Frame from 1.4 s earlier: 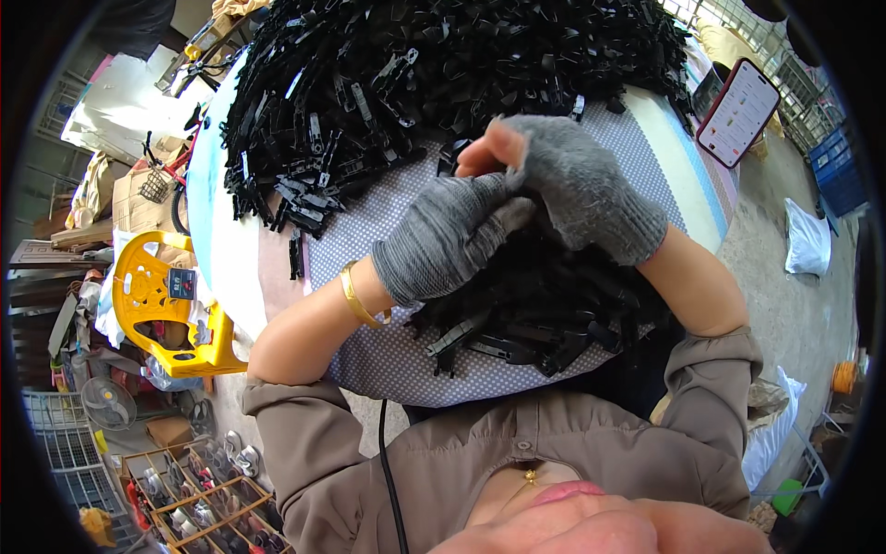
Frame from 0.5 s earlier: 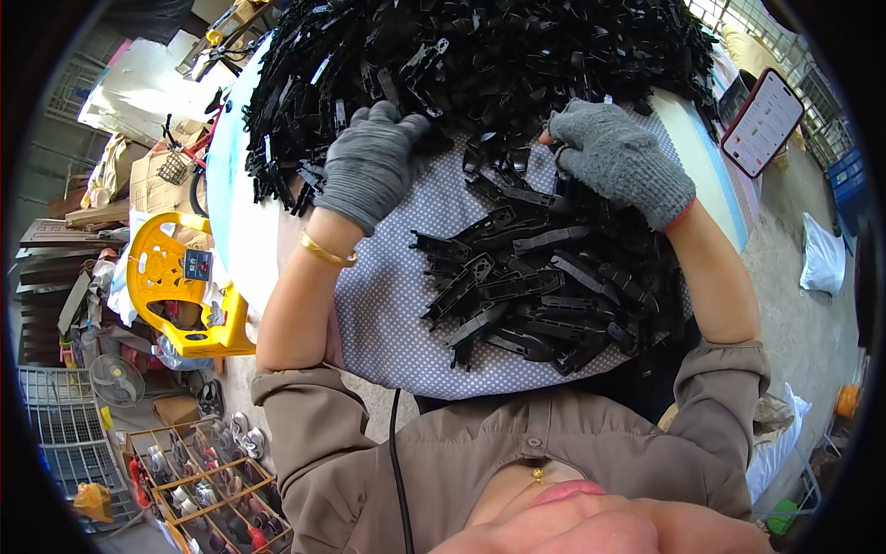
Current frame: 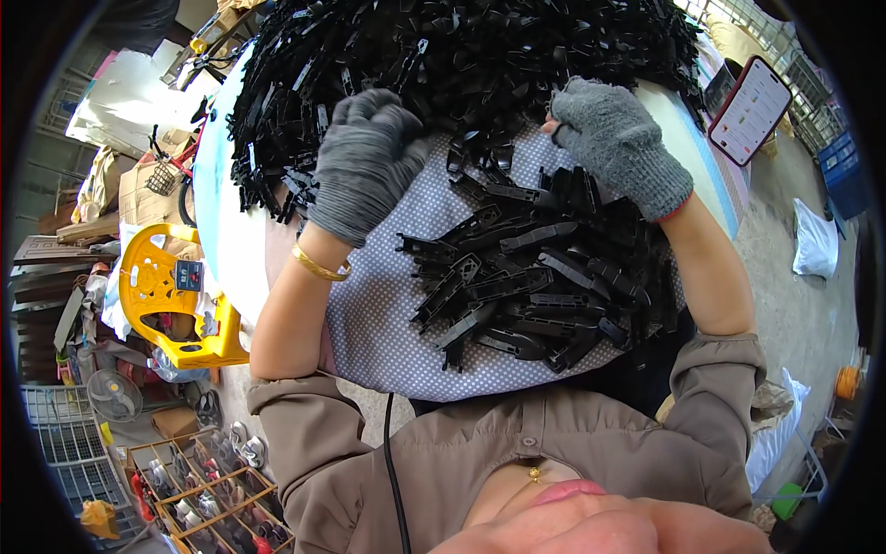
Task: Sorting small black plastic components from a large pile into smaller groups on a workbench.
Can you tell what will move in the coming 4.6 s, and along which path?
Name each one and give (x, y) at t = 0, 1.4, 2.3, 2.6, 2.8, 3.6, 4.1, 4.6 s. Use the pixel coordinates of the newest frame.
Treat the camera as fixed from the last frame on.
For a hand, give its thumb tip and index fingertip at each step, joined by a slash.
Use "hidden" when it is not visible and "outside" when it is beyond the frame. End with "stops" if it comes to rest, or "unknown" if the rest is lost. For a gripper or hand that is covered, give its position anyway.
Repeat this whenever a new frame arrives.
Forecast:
long black plastic piece: hidden (507, 149) (514, 147) (510, 152) (531, 168) hidden hidden hidden
long black plastic piece: hidden hidden hidden hidden hidden hidden (413, 138) (482, 136)
left hand: (420, 149)/(406, 127) (491, 159)/(501, 153) (490, 173)/(494, 153) (494, 172)/(497, 167) (528, 199)/(532, 175) (414, 160)/(400, 142) (403, 159)/(407, 130) (458, 145)/(480, 140)
right hand: (551, 135)/(559, 121) (528, 134)/(522, 138) (534, 134)/(532, 146) (530, 134)/(527, 148) (532, 95)/(483, 153) (506, 160)/(506, 145) (544, 144)/(537, 133) (529, 137)/(511, 122)

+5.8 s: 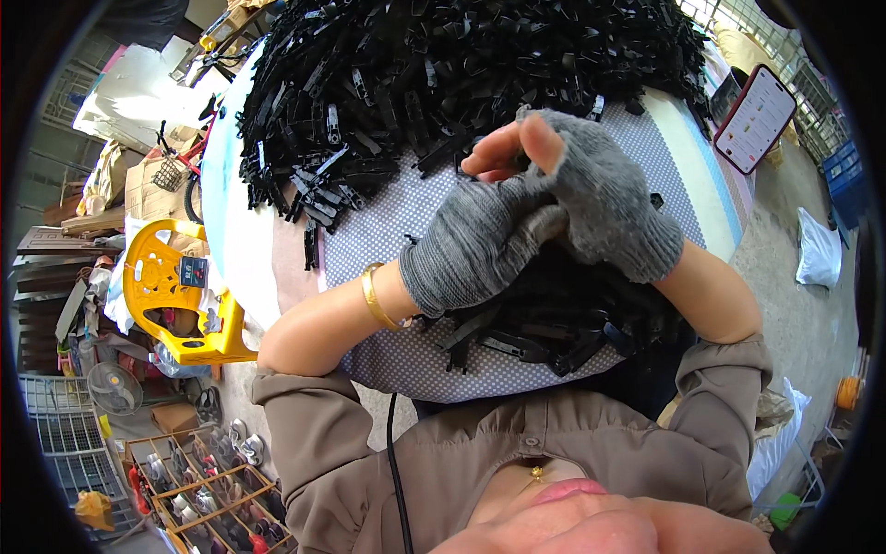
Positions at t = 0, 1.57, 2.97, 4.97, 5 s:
left hand: (551, 223)/(561, 187) (497, 164)/(507, 145) (531, 242)/(540, 201) (458, 173)/(460, 155) (473, 174)/(478, 156)
right hand: (517, 160)/(484, 149) (536, 119)/(520, 126) (508, 162)/(491, 144) (568, 142)/(558, 126) (562, 137)/(552, 124)

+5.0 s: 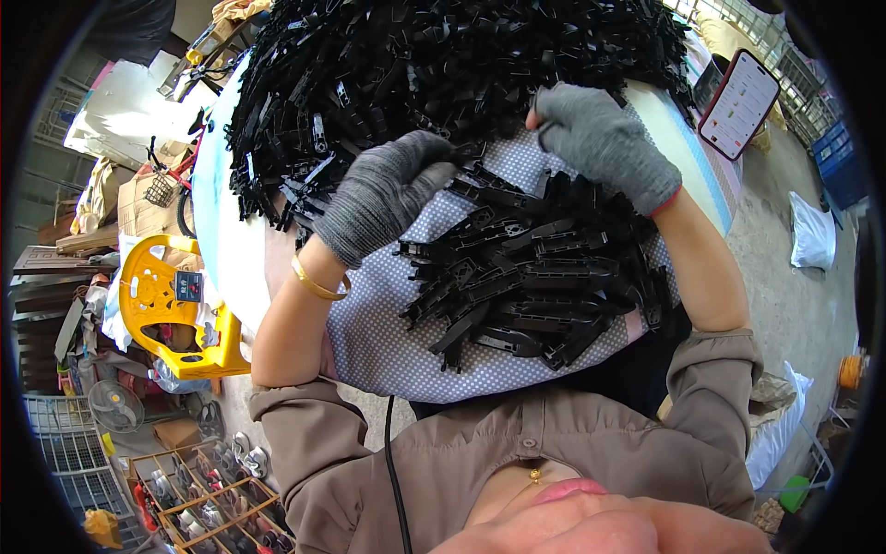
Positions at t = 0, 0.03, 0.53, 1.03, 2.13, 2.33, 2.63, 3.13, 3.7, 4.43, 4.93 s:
long black plastic piece: (462, 152) (470, 153) (503, 145) (522, 160) hidden hidden hidden hidden hidden hidden hidden
long black plastic piece: hidden hidden hidden hidden hidden (441, 151) (437, 144) (491, 137) (490, 143) (524, 190) (546, 224)
left hand: (442, 175)/(443, 156) (457, 174)/(461, 156) (485, 167)/(487, 153) (499, 183)/(502, 171) (396, 156)/(406, 138) (422, 162)/(430, 144) (427, 139)/(434, 103) (468, 164)/(475, 138) (468, 158)/(477, 146) (513, 215)/(524, 191) (504, 269)/(516, 231)
right hand: (550, 137)/(540, 122) (544, 133)/(534, 121) (530, 123)/(523, 127) (509, 140)/(497, 127) (508, 147)/(498, 124) (522, 150)/(517, 129) (511, 133)/(519, 122) (510, 108)/(504, 131) (509, 121)/(509, 144) (486, 142)/(468, 151) (730, 155)/(748, 178)

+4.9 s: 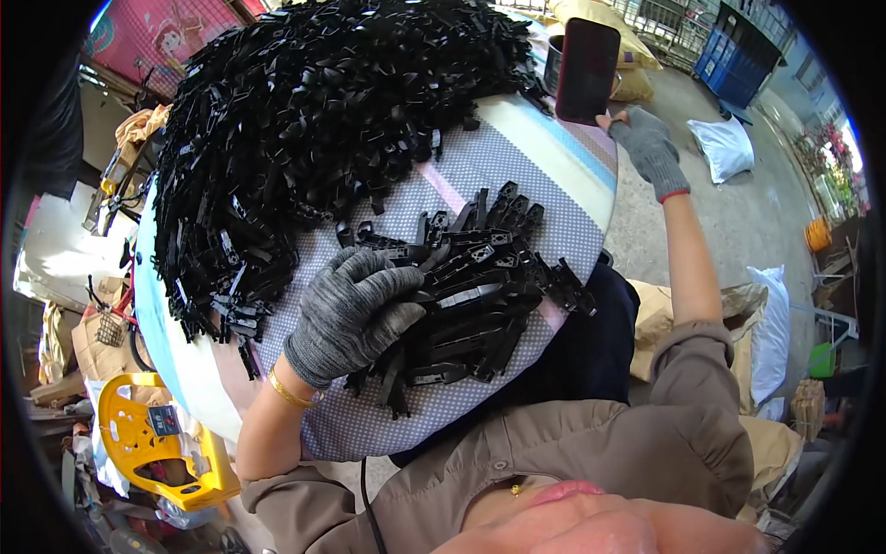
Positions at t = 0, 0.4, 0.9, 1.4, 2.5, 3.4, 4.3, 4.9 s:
long black plastic piece: (432, 260) (412, 256) (406, 252) hidden hidden hidden hidden hidden
long black plastic piece: hidden hidden hidden hidden hidden (336, 215) (382, 211) hidden
left hand: (411, 312)/(409, 276) (397, 297)/(388, 263) (386, 277)/(378, 253) (286, 222)/(274, 213) (312, 230)/(283, 227) (337, 226)/(337, 203) (375, 229)/(378, 215) (404, 259)/(402, 232)
right hand: (598, 121)/(625, 131) (603, 89)/(615, 108) (594, 120)/(611, 119) (593, 92)/(602, 97) (425, 166)/(436, 147) (411, 190)/(402, 184) (387, 193)/(381, 196) (336, 190)/(340, 241)

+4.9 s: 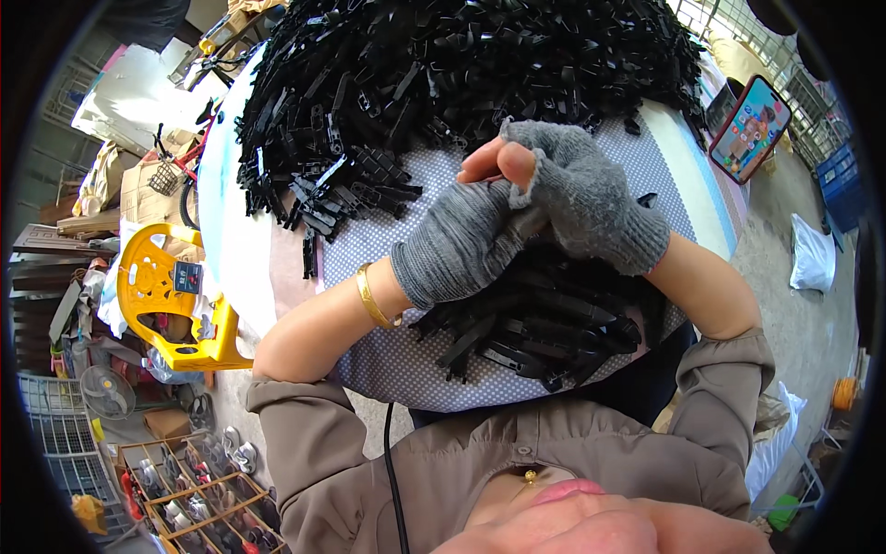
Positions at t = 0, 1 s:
left hand: (534, 223)/(540, 194) (406, 123)/(400, 97)
right hand: (511, 122)/(474, 174) (528, 153)/(525, 128)

